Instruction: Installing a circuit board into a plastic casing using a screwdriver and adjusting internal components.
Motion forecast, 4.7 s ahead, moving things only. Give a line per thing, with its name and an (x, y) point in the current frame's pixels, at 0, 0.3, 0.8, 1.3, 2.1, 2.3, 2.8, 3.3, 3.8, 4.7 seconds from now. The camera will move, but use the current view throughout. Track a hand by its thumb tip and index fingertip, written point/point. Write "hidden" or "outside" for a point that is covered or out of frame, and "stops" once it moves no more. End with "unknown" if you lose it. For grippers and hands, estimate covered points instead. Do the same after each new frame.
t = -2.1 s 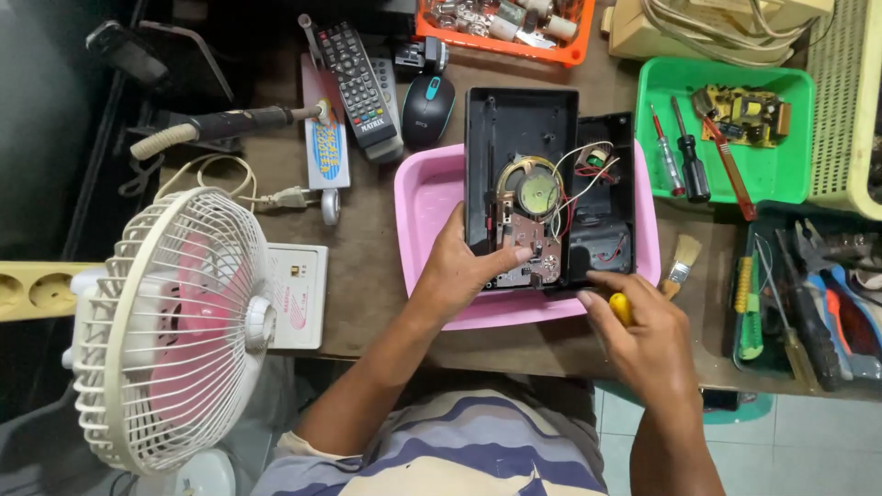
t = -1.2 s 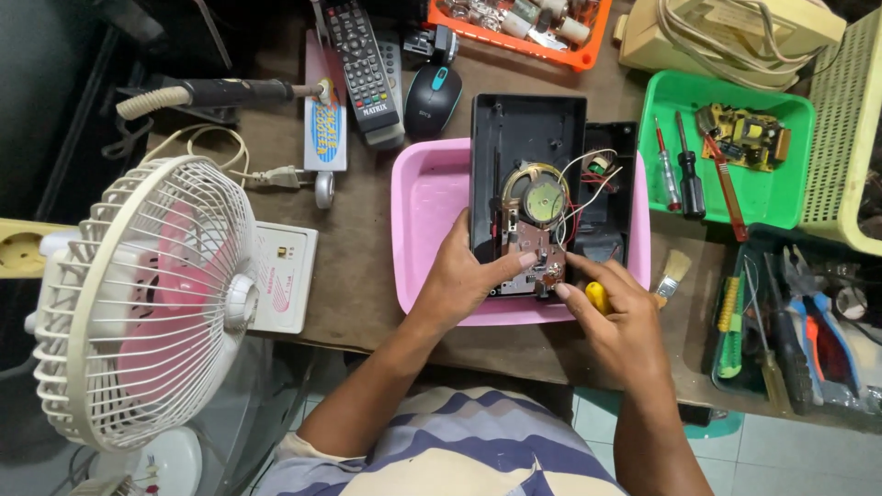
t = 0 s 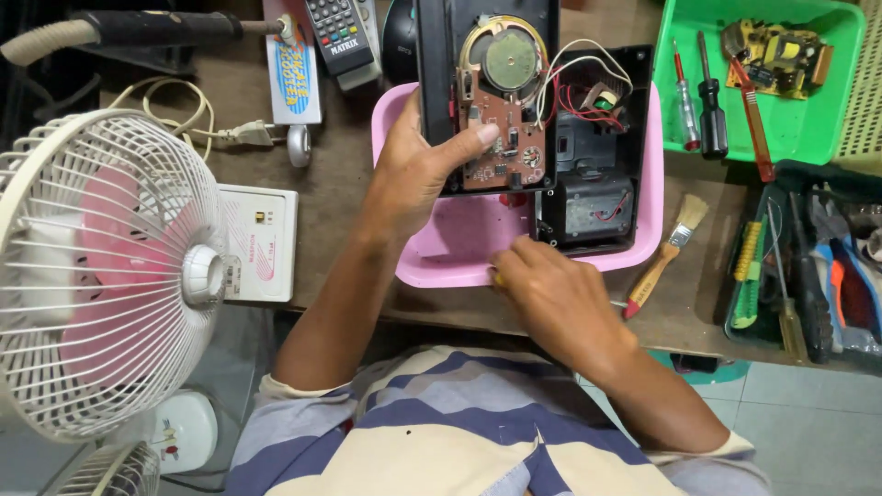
black radio casing with circuit board and speaker: (489, 80) (492, 80) (498, 80) (494, 79) (493, 85) (493, 86) (538, 95) (561, 87) (554, 92) (561, 91)
yellow-handled screwdriver: (498, 278) hidden hidden hidden (655, 226) (646, 229) (660, 234) (659, 238) (654, 240) (665, 254)
left hand: (494, 129)/(482, 98) (506, 144)/(474, 98) (506, 147)/(479, 105) (499, 150)/(472, 110) (498, 156)/(480, 117) (504, 156)/(474, 116) (551, 166)/(518, 133) (585, 159)/(542, 131) (569, 160)/(522, 135) (551, 170)/(481, 108)
right hand: (499, 281)/(511, 277) (460, 243)/(454, 261) (459, 236)/(458, 250) (462, 241)/(460, 246) (623, 213)/(625, 208) (617, 216)/(616, 206) (627, 218)/(627, 207) (628, 226)/(626, 216) (623, 229)/(621, 215) (629, 236)/(627, 223)

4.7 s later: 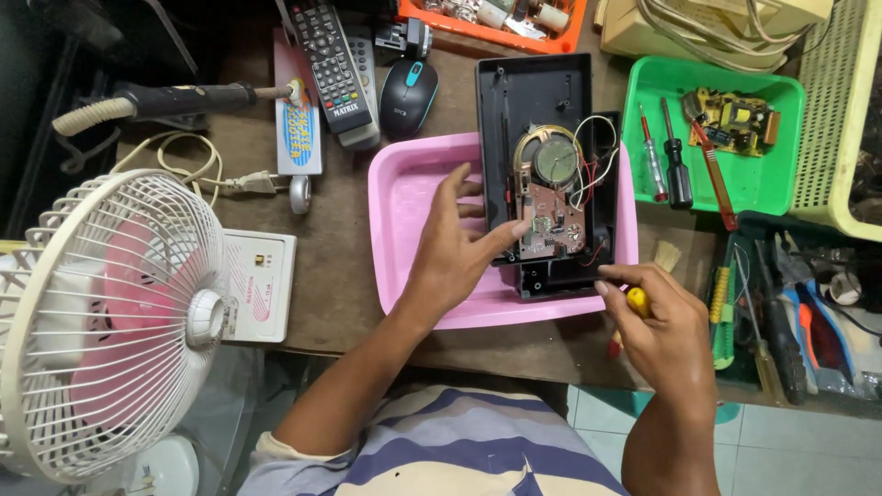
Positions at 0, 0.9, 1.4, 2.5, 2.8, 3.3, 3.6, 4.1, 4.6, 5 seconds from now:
yellow-handled screwdriver: (637, 300) (579, 326) (693, 350) (626, 304) (615, 272) (585, 208) (579, 215) (572, 220) stops
tiny metal screw: hidden (531, 310) (538, 312) (523, 295) (518, 265) hidden hidden hidden hidden hidden
left hand: (528, 224)/(466, 167) (524, 325)/(534, 317) (528, 318)/(531, 310) (517, 300)/(511, 283) (513, 273)/(518, 255) (527, 208)/(523, 200) (522, 204)/(518, 198) stops
right hand: (603, 283)/(601, 272) (537, 322)/(534, 300) (803, 372)/(767, 330) (723, 330)/(629, 266) (669, 284)/(654, 244) (583, 224)/(607, 186) (572, 235)/(597, 201) (569, 243)/(591, 206) (567, 249)/(590, 207) (562, 250)/(582, 208)

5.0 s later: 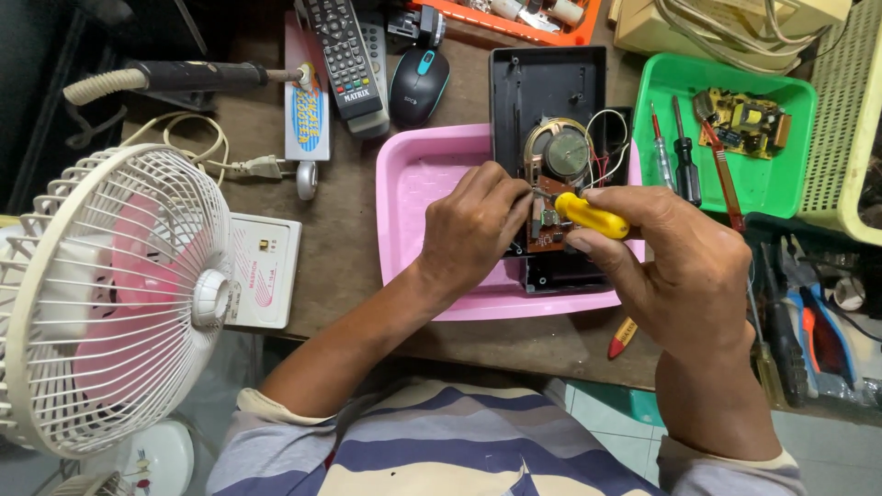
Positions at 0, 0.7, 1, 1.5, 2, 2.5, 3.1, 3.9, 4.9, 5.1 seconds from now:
yellow-handled screwdriver: (582, 211) (583, 209) (583, 209) (582, 204) (575, 190) (577, 181) stops
left hand: (530, 194)/(522, 192) (529, 197)/(524, 192) (528, 193)/(522, 192) (527, 195)/(521, 194) (542, 200)/(547, 171) (556, 197)/(560, 170) (556, 195)/(560, 174) (525, 219)/(492, 167) (549, 211)/(499, 170) (545, 211)/(507, 168)
right hand: (573, 238)/(595, 195) (578, 237)/(601, 194) (576, 237)/(600, 194) (576, 227)/(597, 186) (563, 214)/(586, 171) (563, 206)/(587, 146) (559, 196)/(593, 152) (564, 186)/(612, 163) (555, 188)/(632, 192) (543, 177)/(648, 198)

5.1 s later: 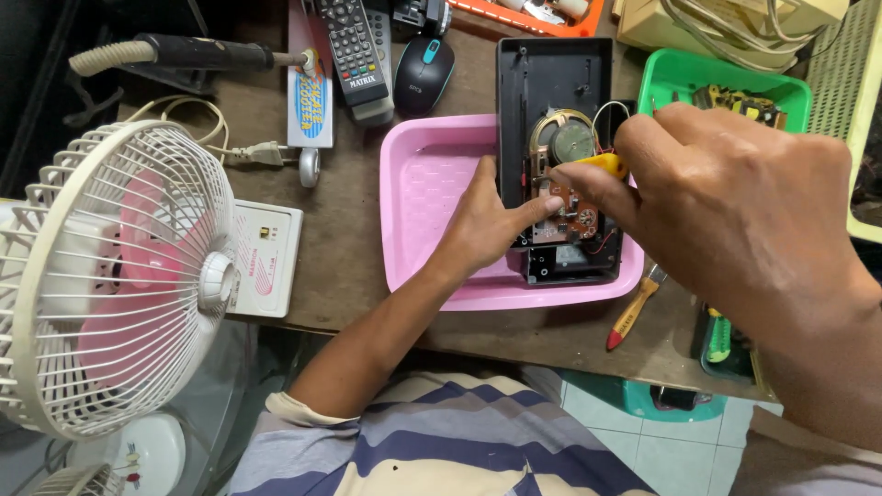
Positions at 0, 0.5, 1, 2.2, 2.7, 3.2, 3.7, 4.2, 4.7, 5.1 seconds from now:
yellow-handled screwdriver: (591, 165) (583, 174) (583, 199) (592, 185) (589, 174) (586, 177) (588, 179) (577, 176) (588, 176) (583, 168)
right hand: (561, 164)/(668, 185) (610, 196)/(608, 160) (591, 194)/(599, 136) (617, 213)/(636, 178) (621, 189)/(618, 144) (583, 189)/(659, 180) (609, 206)/(621, 167) (587, 200)/(599, 164) (591, 184)/(617, 161) (588, 174)/(613, 153)

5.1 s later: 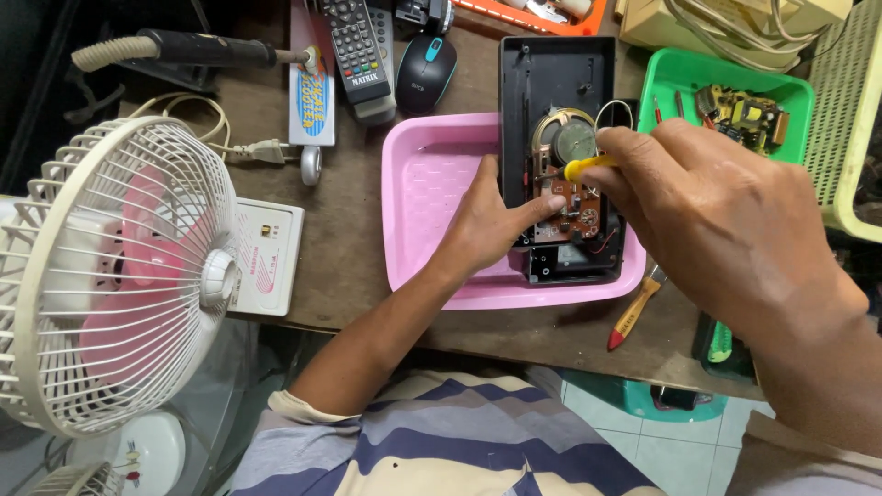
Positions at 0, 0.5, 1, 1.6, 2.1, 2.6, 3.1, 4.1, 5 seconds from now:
yellow-handled screwdriver: (586, 167) (595, 166) (595, 174) (587, 184) (583, 188) (583, 183) (589, 179) (679, 211) (633, 295)
left hand: (563, 198)/(518, 156) (561, 199)/(515, 160) (563, 198)/(508, 157) (564, 199)/(515, 172) (563, 201)/(516, 171) (565, 202)/(515, 168) (563, 200)/(519, 160) (556, 195)/(522, 160) (547, 181)/(561, 157)
right hand: (591, 173)/(615, 151) (580, 165)/(673, 191) (589, 187)/(672, 192) (579, 208)/(646, 191) (593, 216)/(621, 192) (589, 209)/(591, 169) (606, 204)/(611, 169) (687, 228)/(720, 186) (623, 242)/(616, 222)

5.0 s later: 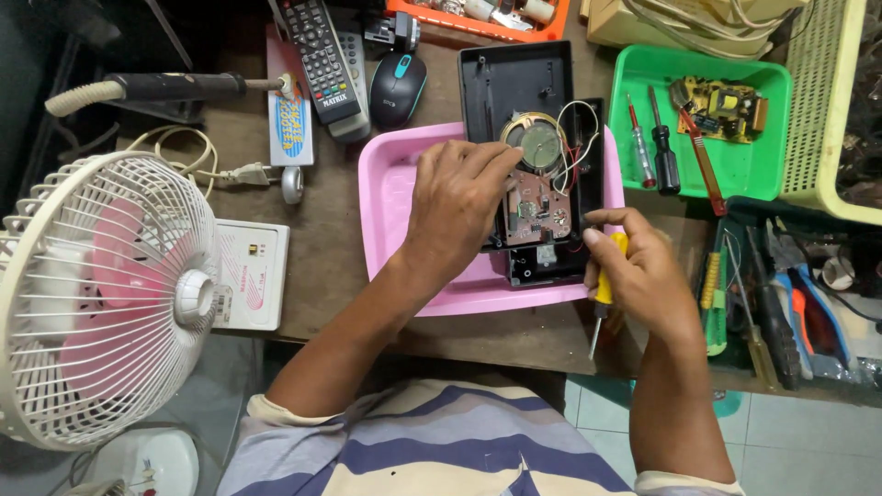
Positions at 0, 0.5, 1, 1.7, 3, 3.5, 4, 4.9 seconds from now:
yellow-handled screwdriver: (606, 287) (597, 285) (597, 291) (590, 297) (588, 301) (586, 302) (587, 304) hidden
left hand: (509, 181)/(520, 156) (510, 178)/(522, 157) (501, 233)/(495, 207) (513, 230)/(509, 219) (516, 228)/(514, 199) (513, 229)/(516, 199) (513, 229)/(517, 203) (514, 213)/(470, 165)
right hand: (592, 236)/(586, 216) (584, 232)/(579, 216) (587, 244)/(583, 214) (577, 250)/(580, 208) (574, 253)/(580, 207) (572, 256)/(580, 206) (574, 256)/(582, 206) (530, 276)/(525, 236)

